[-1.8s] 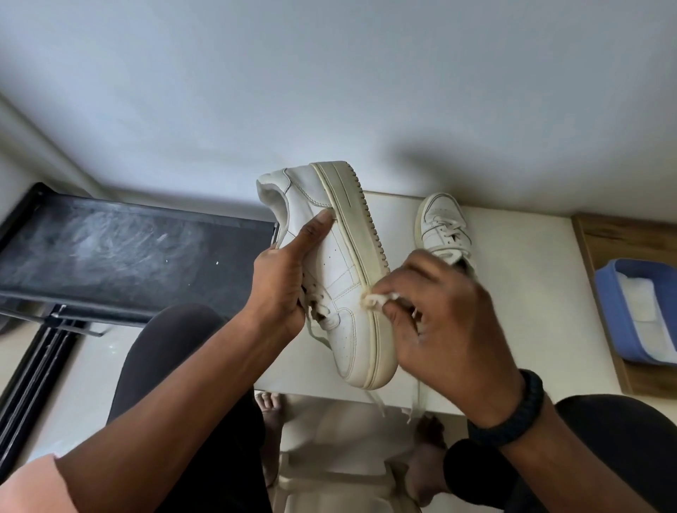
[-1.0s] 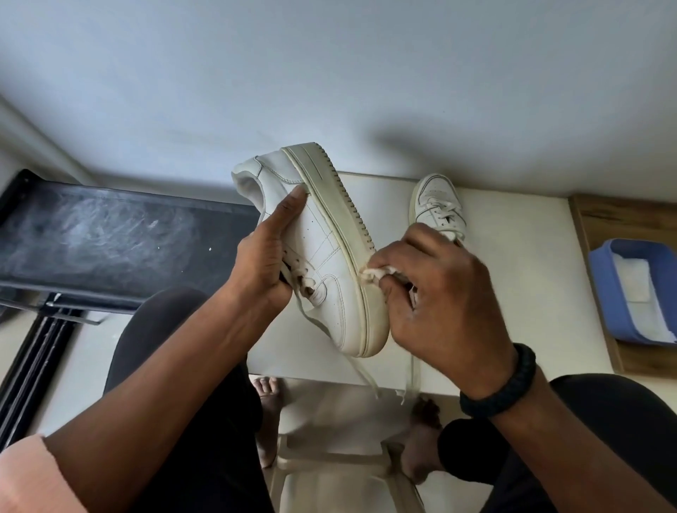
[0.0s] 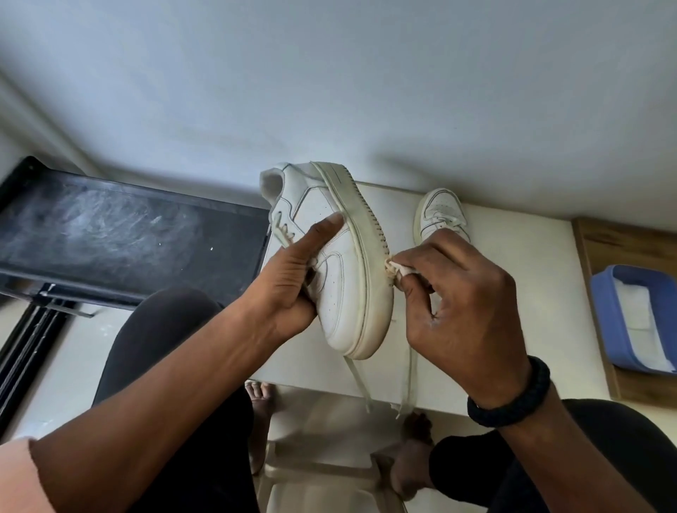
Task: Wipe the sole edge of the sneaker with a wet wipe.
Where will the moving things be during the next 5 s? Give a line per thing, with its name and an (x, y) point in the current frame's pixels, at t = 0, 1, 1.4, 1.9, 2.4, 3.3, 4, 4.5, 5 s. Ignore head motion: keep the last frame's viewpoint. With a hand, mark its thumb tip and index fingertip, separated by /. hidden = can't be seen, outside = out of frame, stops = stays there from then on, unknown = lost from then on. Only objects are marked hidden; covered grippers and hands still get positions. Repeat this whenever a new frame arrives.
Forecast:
white sneaker: (333, 254) (327, 255) (344, 224) (366, 187) (367, 186) (365, 179) (374, 168) (374, 146) (362, 143)
crumpled stained wet wipe: (398, 272) (382, 262) (407, 218) (433, 192) (453, 173) (423, 184) (444, 179) (434, 157) (494, 127)
left hand: (346, 224)/(353, 226) (333, 216)/(338, 225) (352, 182)/(362, 201) (377, 141)/(384, 162) (377, 138)/(385, 159) (371, 132)/(386, 158) (381, 134)/(399, 153) (378, 134)/(400, 135) (335, 121)/(369, 119)
right hand: (411, 270)/(402, 261) (403, 254)/(381, 250) (439, 209)/(406, 203) (457, 184)/(428, 181) (480, 162)/(446, 159) (454, 175)/(422, 166) (458, 179)/(439, 174) (455, 172)/(441, 171) (492, 142)/(499, 144)

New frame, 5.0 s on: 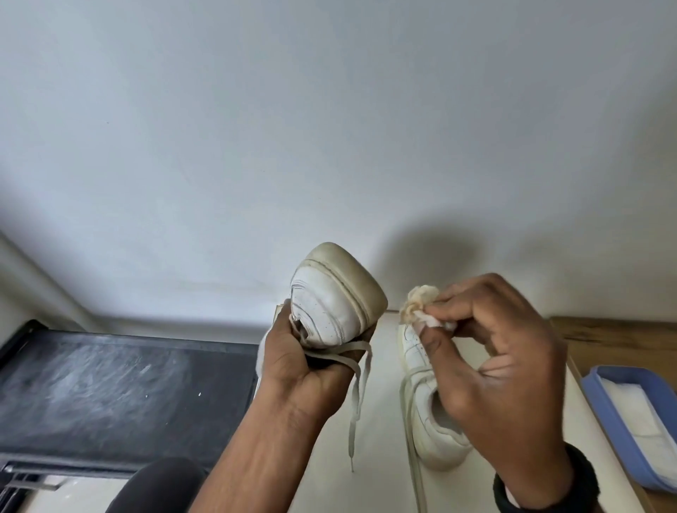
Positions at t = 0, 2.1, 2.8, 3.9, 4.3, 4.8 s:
white sneaker: (330, 301) (321, 352) (324, 361) (318, 382) (306, 351) (306, 351)
white sneaker: (432, 397) (432, 397) (432, 397) (432, 397) (432, 397) (475, 404)
crumpled stained wet wipe: (423, 307) (409, 344) (412, 341) (455, 327) (504, 330) (521, 324)
left hand: (305, 289)/(334, 281) (359, 320)/(358, 331) (319, 363)/(313, 324) (336, 346)/(319, 322) (508, 439)/(449, 357) (434, 427)/(410, 347)
right hand: (425, 318)/(430, 320) (412, 349)/(411, 345) (416, 345)/(416, 340) (452, 327)/(456, 325) (507, 327)/(509, 323) (527, 322)/(528, 321)

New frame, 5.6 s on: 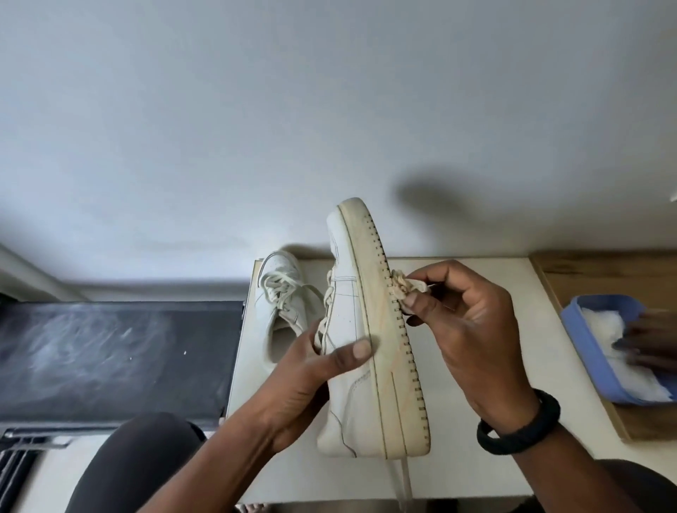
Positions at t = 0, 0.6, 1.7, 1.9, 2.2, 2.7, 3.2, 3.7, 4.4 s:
white sneaker: hidden (336, 293) (253, 319) (261, 332) (269, 340) (299, 345) (381, 342) (349, 341) (350, 341)
crumpled stained wet wipe: (406, 289) (440, 261) (368, 356) (339, 390) (352, 377) (354, 372) (377, 354) (369, 359) (378, 343)
left hand: (373, 357)/(374, 321) (383, 379)/(370, 315) (324, 298)/(327, 289) (327, 300)/(333, 292) (327, 302)/(332, 290) (334, 309)/(337, 295) (340, 312)/(344, 295) (344, 317)/(346, 300) (349, 323)/(347, 302)
right hand: (406, 294)/(407, 286) (443, 265)/(444, 252) (382, 366)/(370, 354) (360, 390)/(344, 384) (372, 378)/(355, 369) (374, 372)/(358, 366) (399, 356)/(373, 351) (389, 357)/(367, 355) (394, 347)/(374, 344)

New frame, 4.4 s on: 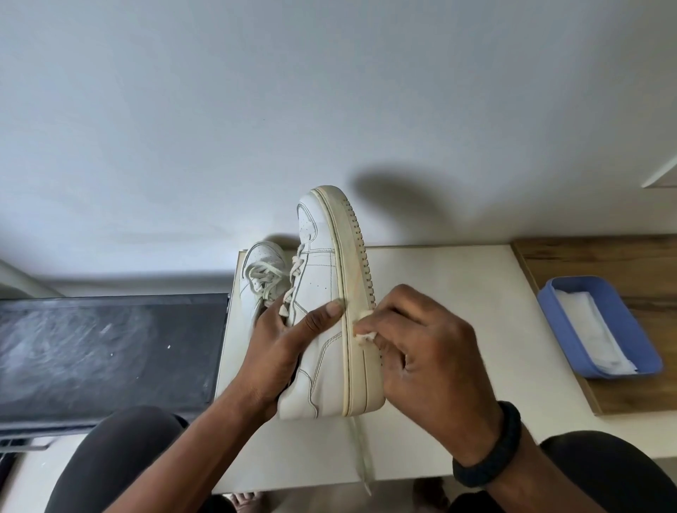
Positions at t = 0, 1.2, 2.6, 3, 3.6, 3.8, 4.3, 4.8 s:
white sneaker: (331, 304) (338, 308) (337, 317) (342, 325) (340, 328) (339, 336) (333, 332) (338, 336)
crumpled stained wet wipe: (365, 328) (365, 325) (370, 321) (367, 326) (369, 316) (367, 322) (360, 330) (387, 308)
left hand: (336, 309)/(333, 289) (350, 326)/(340, 296) (350, 329)/(344, 302) (357, 340)/(351, 305) (360, 353)/(348, 301) (366, 349)/(352, 303) (361, 352)/(348, 303) (367, 356)/(350, 307)
right hand: (381, 331)/(361, 328) (378, 325)/(363, 320) (379, 321)/(372, 318) (380, 328)/(370, 325) (382, 319)/(373, 315) (385, 330)/(372, 325) (380, 329)/(364, 325) (402, 307)/(390, 301)

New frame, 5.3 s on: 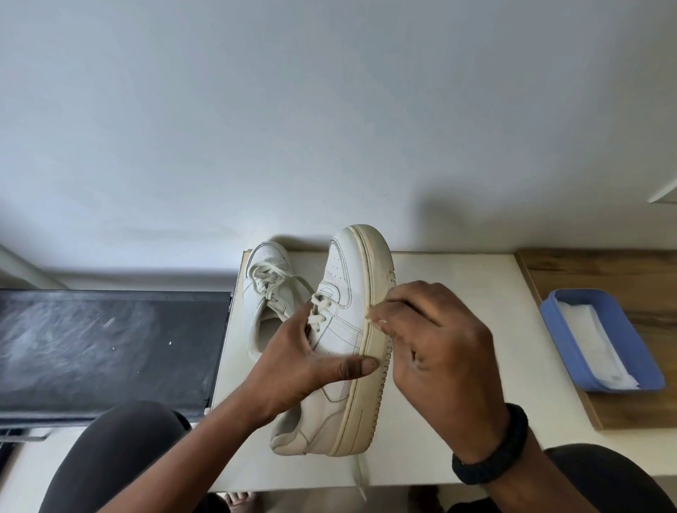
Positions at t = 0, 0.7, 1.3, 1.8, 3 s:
white sneaker: (341, 338) (348, 343) (350, 342) (351, 340) (359, 339)
crumpled stained wet wipe: (373, 316) (380, 312) (392, 304) (392, 301) (404, 296)
left hand: (371, 365)/(352, 311) (374, 375)/(356, 314) (374, 378)/(353, 318) (373, 382)/(351, 314) (380, 394)/(360, 307)
right hand: (398, 322)/(380, 313) (402, 317)/(385, 308) (412, 305)/(399, 298) (416, 300)/(400, 295) (427, 294)/(411, 289)

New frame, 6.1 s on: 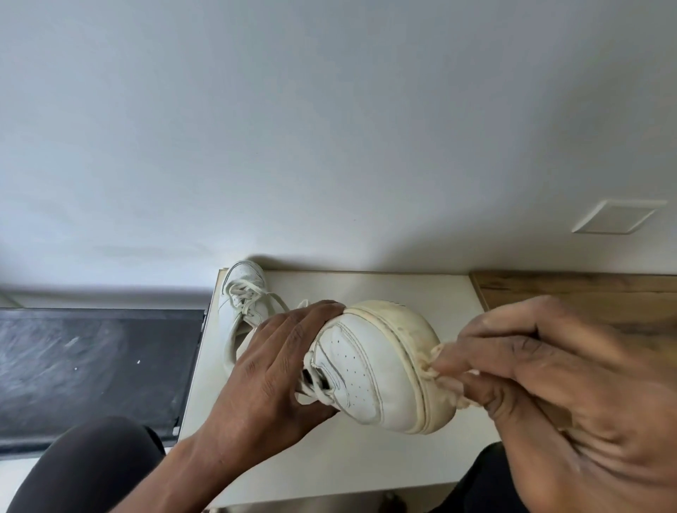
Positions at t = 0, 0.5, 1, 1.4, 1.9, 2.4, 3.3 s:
white sneaker: hidden hidden hidden (359, 385) (356, 393) (357, 390) (320, 378)
crumpled stained wet wipe: hidden hidden hidden (468, 388) (472, 491) (467, 510) (457, 357)

